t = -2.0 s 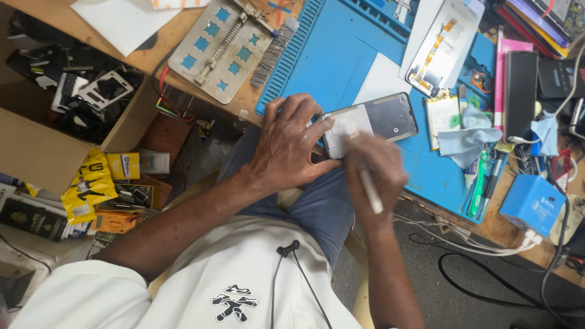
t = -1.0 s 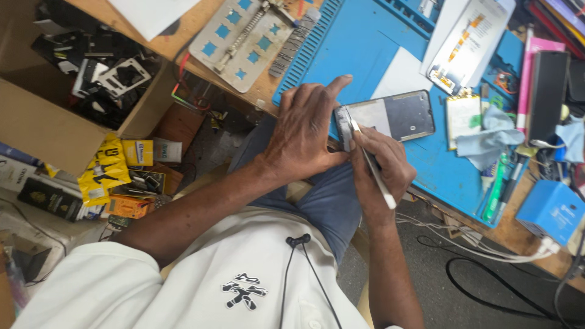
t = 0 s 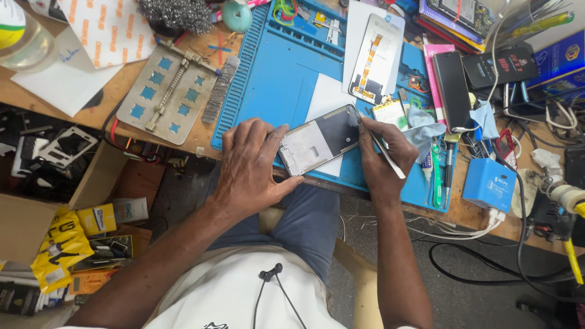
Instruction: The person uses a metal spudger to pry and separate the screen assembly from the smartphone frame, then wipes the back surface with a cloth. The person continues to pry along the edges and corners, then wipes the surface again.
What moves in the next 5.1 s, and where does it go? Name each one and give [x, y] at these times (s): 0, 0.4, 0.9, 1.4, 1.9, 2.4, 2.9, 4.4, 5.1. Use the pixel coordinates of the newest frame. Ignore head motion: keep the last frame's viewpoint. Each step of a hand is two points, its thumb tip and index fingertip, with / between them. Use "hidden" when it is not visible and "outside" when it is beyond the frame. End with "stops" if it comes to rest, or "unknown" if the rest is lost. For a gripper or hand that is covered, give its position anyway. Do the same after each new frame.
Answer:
long flat metal spudger: [382, 149] [383, 150] [385, 150] [461, 167] [460, 165] stops
light blue cleaning cloth: [423, 133] [423, 133] [423, 133] [423, 133] [424, 114] [326, 133] [338, 129] [304, 140] [483, 162]
left hand: [299, 182]/[283, 129] [301, 181]/[284, 130] [300, 182]/[286, 130] [296, 183]/[284, 129] [295, 193]/[302, 169] [291, 178]/[304, 169] [290, 178]/[304, 169] [291, 180]/[303, 171] [303, 186]/[294, 130]
right hand: [362, 127]/[366, 119] [366, 129]/[370, 122] [365, 126]/[368, 120] [457, 150]/[469, 160] [418, 126]/[420, 110] [326, 122]/[321, 117] [335, 123]/[327, 115] [322, 133]/[317, 125] [468, 160]/[482, 140]

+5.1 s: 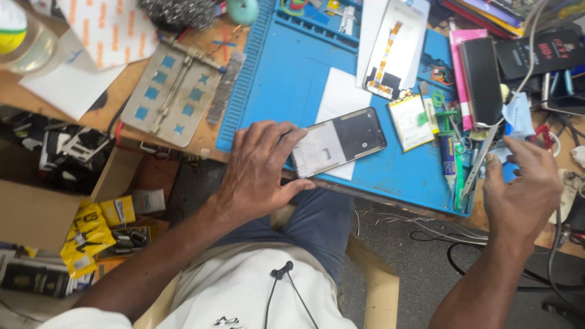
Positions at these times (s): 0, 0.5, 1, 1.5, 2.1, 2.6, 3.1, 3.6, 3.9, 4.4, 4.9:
smartphone frame: [337, 143] [338, 142] [334, 144] [329, 147] [319, 144] [328, 148] [329, 151] [332, 154] [332, 154] [324, 152] [323, 157]
long flat metal spudger: [480, 160] [480, 160] [480, 160] [480, 160] hidden hidden [445, 170] [366, 87] [407, 123] [437, 175] [424, 192]
light blue cleaning cloth: [512, 164] [509, 140] [509, 140] [509, 140] [509, 140] [503, 165] [388, 146] [364, 94] [374, 103] stops
left hand: [310, 189]/[301, 130] [316, 193]/[310, 131] [302, 180]/[302, 129] [294, 176]/[305, 144] [266, 150]/[304, 139] [294, 155]/[318, 140] [305, 161]/[332, 152] [305, 169]/[336, 151] [306, 162]/[334, 140] [302, 165]/[330, 155] [303, 173]/[335, 164]
right hand: [494, 162]/[513, 140] [521, 160]/[524, 150] [495, 148]/[497, 135] [500, 169]/[499, 155] [483, 201]/[496, 188] [480, 206]/[487, 203] [397, 171]/[412, 163] [382, 137]/[379, 104] [401, 144]/[404, 126] [386, 180]/[398, 174] [382, 182]/[391, 177]

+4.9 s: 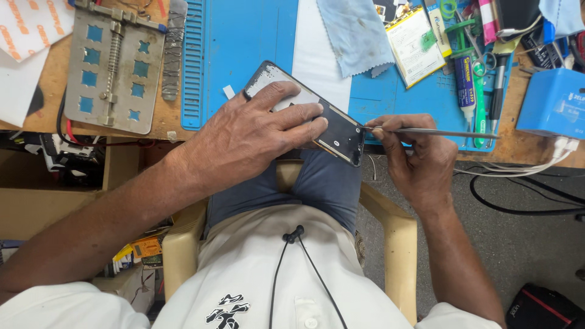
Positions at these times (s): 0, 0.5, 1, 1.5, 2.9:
long flat metal spudger: [431, 133] [442, 109] [433, 102] [420, 74] [411, 68]
right hand: [381, 128]/[391, 121] [377, 117]/[392, 110] [374, 108]/[388, 101] [366, 101]/[380, 92] [353, 89]/[367, 80]

